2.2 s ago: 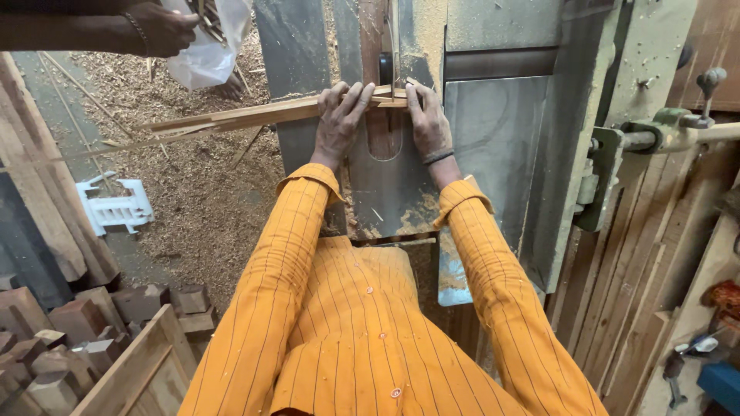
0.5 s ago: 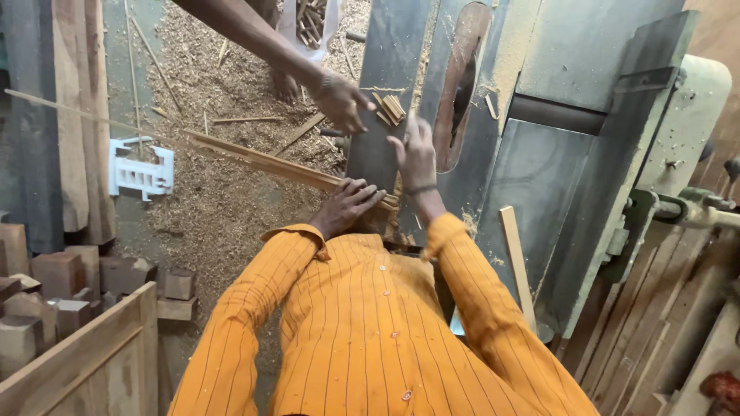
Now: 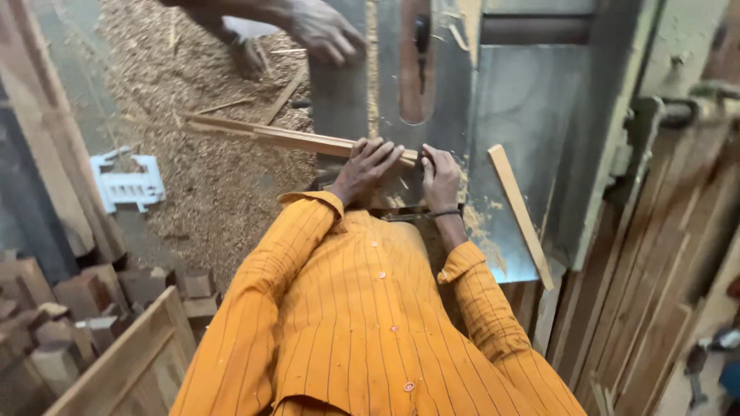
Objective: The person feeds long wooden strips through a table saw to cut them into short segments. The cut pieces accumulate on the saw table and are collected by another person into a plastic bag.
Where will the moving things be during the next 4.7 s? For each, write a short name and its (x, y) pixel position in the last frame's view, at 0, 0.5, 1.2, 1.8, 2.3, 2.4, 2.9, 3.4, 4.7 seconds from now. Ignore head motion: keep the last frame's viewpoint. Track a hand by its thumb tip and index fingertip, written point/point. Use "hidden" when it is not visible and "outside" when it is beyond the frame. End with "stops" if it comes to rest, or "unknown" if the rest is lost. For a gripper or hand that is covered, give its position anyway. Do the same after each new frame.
bundle of long wooden strips: (303, 141) (321, 125) (326, 107) (328, 74) (317, 58) (303, 71) (271, 152) (277, 150) (332, 124)
bunch of short wood pieces: hidden hidden hidden hidden (438, 54) (441, 68) (372, 110) hidden hidden
left hand: (389, 168)/(402, 143) (401, 146)/(421, 121) (387, 119)/(407, 93) (394, 84)/(408, 55) (390, 57)/(406, 26) (380, 70)/(397, 42) (352, 173)/(364, 151) (364, 165)/(374, 143) (379, 138)/(393, 114)
right hand: (426, 158)/(427, 146) (433, 150)/(429, 124) (442, 118)/(439, 89) (448, 81)/(440, 50) (454, 64)/(448, 32) (455, 80)/(451, 51) (378, 121)/(375, 95) (397, 136)/(399, 114) (430, 141)/(429, 119)

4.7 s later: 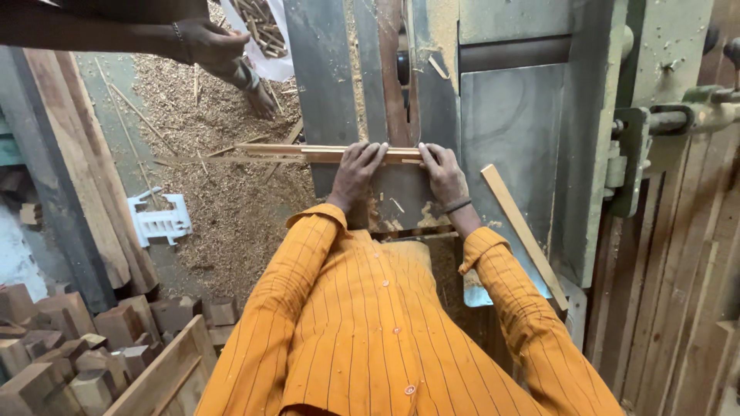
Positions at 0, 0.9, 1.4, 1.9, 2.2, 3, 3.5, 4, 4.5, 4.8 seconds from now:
bundle of long wooden strips: (330, 154) (336, 100) (311, 124) (297, 183) (307, 178) (337, 157) (346, 129) (346, 101) (324, 130) (328, 188)
bunch of short wood pieces: hidden hidden (431, 118) (346, 127) (345, 119) hidden hidden hidden hidden hidden
bunch of short wood pieces: hidden hidden hidden hidden hidden hidden hidden hidden (432, 128) (368, 147)
left hand: (376, 164)/(386, 141) (382, 99)/(390, 73) (360, 126)/(367, 103) (353, 199)/(364, 180) (367, 191)/(375, 171) (369, 164)/(379, 141) (373, 137)/(384, 112) (373, 105)/(384, 82) (361, 135)/(367, 116) (366, 206)/(376, 187)
right hand: (424, 163)/(421, 143) (437, 91)/(428, 69) (442, 124)/(437, 102) (354, 139)/(354, 113) (392, 150)/(392, 134) (424, 172)/(420, 151) (435, 134)/(431, 110) (438, 101)/(431, 71) (438, 137)/(440, 114) (383, 155)/(376, 133)

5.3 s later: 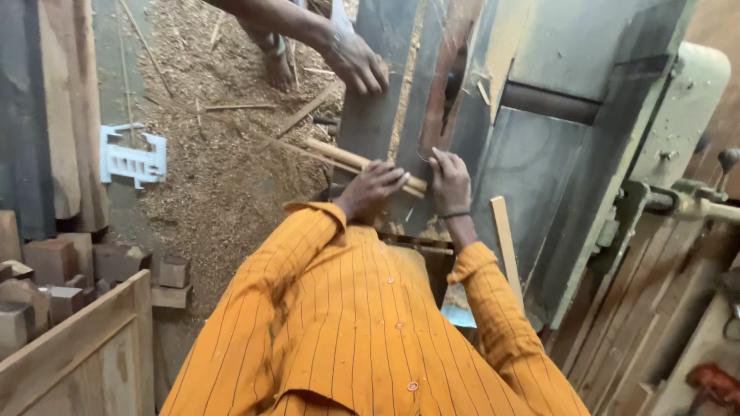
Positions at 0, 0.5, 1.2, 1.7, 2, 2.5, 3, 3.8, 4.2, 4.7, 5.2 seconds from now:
bundle of long wooden strips: (361, 165) (388, 149) (396, 114) (387, 97) (362, 169) (365, 179) (401, 169) (402, 151) (403, 151) (412, 121) (404, 103)
bunch of short wood pieces: hidden hidden hidden (465, 111) (438, 178) (383, 121) hidden hidden hidden hidden hidden
left hand: (397, 191)/(414, 171) (407, 166)/(430, 147) (405, 123)/(427, 103) (405, 108)/(427, 87) (379, 185)/(397, 168) (388, 201)/(403, 184) (427, 188)/(446, 170) (398, 161)/(413, 143) (402, 160)/(413, 142) (412, 127)/(422, 108) (422, 109)/(426, 91)
right hand: (432, 157)/(433, 144) (451, 183)/(449, 162) (468, 133)/(467, 112) (479, 125)/(476, 99) (445, 185)/(448, 167) (391, 131)/(388, 116) (448, 197)/(449, 176) (458, 177)/(455, 157) (454, 177)/(458, 154) (464, 142)/(467, 118) (468, 127)/(473, 102)

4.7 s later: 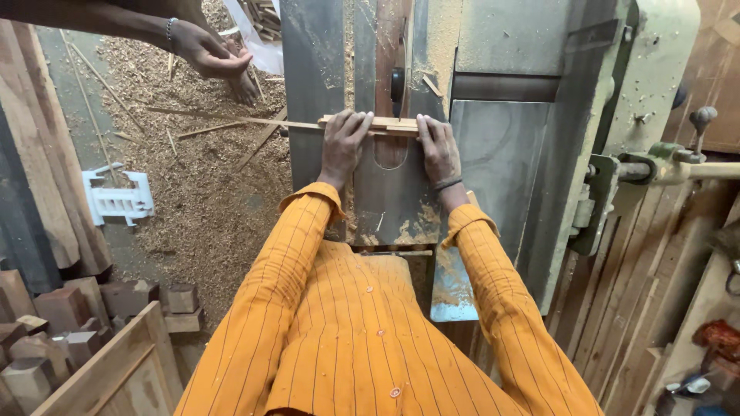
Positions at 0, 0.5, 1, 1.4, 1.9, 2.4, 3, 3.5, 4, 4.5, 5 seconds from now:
bundle of long wooden strips: (364, 125) (353, 109) (337, 120) (330, 210) (327, 208) (358, 184) (349, 142) (344, 117) (301, 191) (299, 195) (329, 171)
bunch of short wood pieces: hidden (411, 108) (416, 111) (377, 177) (330, 112) hidden hidden hidden hidden hidden hidden
bunch of short wood pieces: hidden hidden hidden hidden hidden hidden hidden (412, 112) (391, 179) (331, 127) hidden
left hand: (366, 131)/(371, 111) (372, 111)/(372, 93) (357, 126)/(359, 109) (339, 223)/(352, 208) (347, 220)/(358, 207) (383, 197)/(395, 179) (363, 149)/(371, 131) (366, 119)/(374, 99) (341, 201)/(348, 185) (341, 210)/(351, 197) (379, 186)/(390, 171)
right hand: (423, 136)/(420, 112) (423, 121)/(422, 96) (427, 125)/(426, 99) (388, 186)/(387, 167) (343, 135)/(348, 105) (410, 203)/(408, 185) (419, 155)/(414, 139) (424, 117)/(421, 100) (397, 186)/(401, 171) (361, 158)/(362, 145) (407, 189)/(405, 175)

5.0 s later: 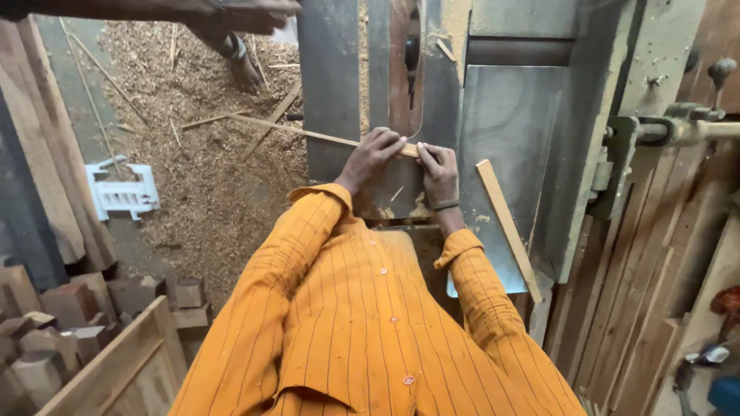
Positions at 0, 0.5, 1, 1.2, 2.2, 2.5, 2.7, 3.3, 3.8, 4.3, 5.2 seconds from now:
bundle of long wooden strips: (341, 141) (344, 115) (342, 98) (344, 90) (286, 172) (295, 178) (292, 182) (331, 161) (362, 158) (363, 158) (356, 99)
bunch of short wood pieces: hidden hidden hidden (421, 87) (340, 109) (345, 86) hidden hidden hidden hidden hidden
small wooden stick: hidden hidden hidden hidden (374, 79) (374, 79) (374, 79) (374, 79) (372, 81) (304, 81) hidden
left hand: (393, 155)/(403, 138) (386, 132)/(397, 120) (393, 101)/(395, 96) (395, 90)/(396, 85) (338, 184)/(341, 171) (343, 185)/(341, 176) (345, 186)/(347, 180) (373, 168)/(373, 161) (371, 102)/(370, 94) (302, 96)/(301, 81) (343, 101)/(341, 99)
right hand: (420, 159)/(418, 143) (426, 134)/(424, 116) (432, 103)/(427, 86) (431, 90)/(428, 75) (349, 115)/(350, 98) (354, 123)/(365, 120) (356, 145)/(366, 141) (411, 172)/(402, 162) (434, 155)/(432, 153) (434, 163)/(436, 159) (435, 98)/(437, 96)

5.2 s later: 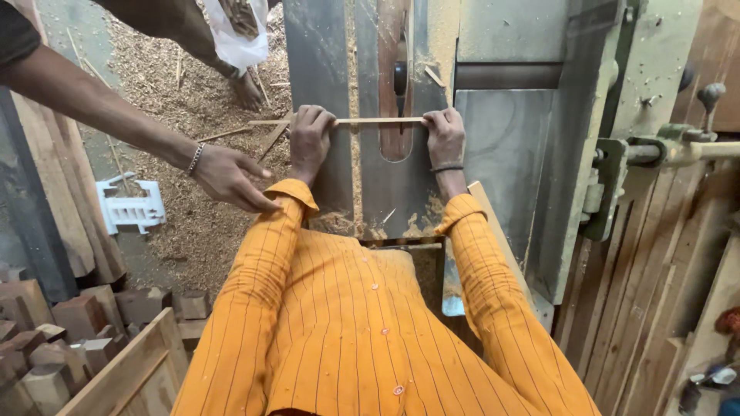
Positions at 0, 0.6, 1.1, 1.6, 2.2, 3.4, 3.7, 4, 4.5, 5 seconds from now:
bundle of long wooden strips: (347, 120) (343, 159) (358, 159) (361, 120) (347, 145) (372, 139) (369, 119) (361, 108) (370, 155) (382, 148)
bunch of short wood pieces: hidden (412, 157) (409, 164) (415, 118) (416, 134) (414, 141) (415, 115) (416, 108) (405, 156) (412, 143)
left hand: (335, 122)/(332, 120) (347, 165)/(347, 160) (356, 163)/(358, 158) (364, 122)/(362, 118) (355, 151)/(365, 142) (358, 144)/(365, 135) (359, 123)/(362, 115) (360, 108)/(361, 104) (365, 164)/(377, 154) (362, 150)/(370, 141)
right hand: (426, 118)/(428, 116) (428, 162)/(423, 153) (421, 168)/(419, 161) (428, 120)/(427, 114) (426, 138)/(426, 131) (424, 148)/(423, 139) (426, 118)/(425, 109) (427, 111)/(426, 101) (418, 158)/(417, 149) (425, 151)/(423, 137)

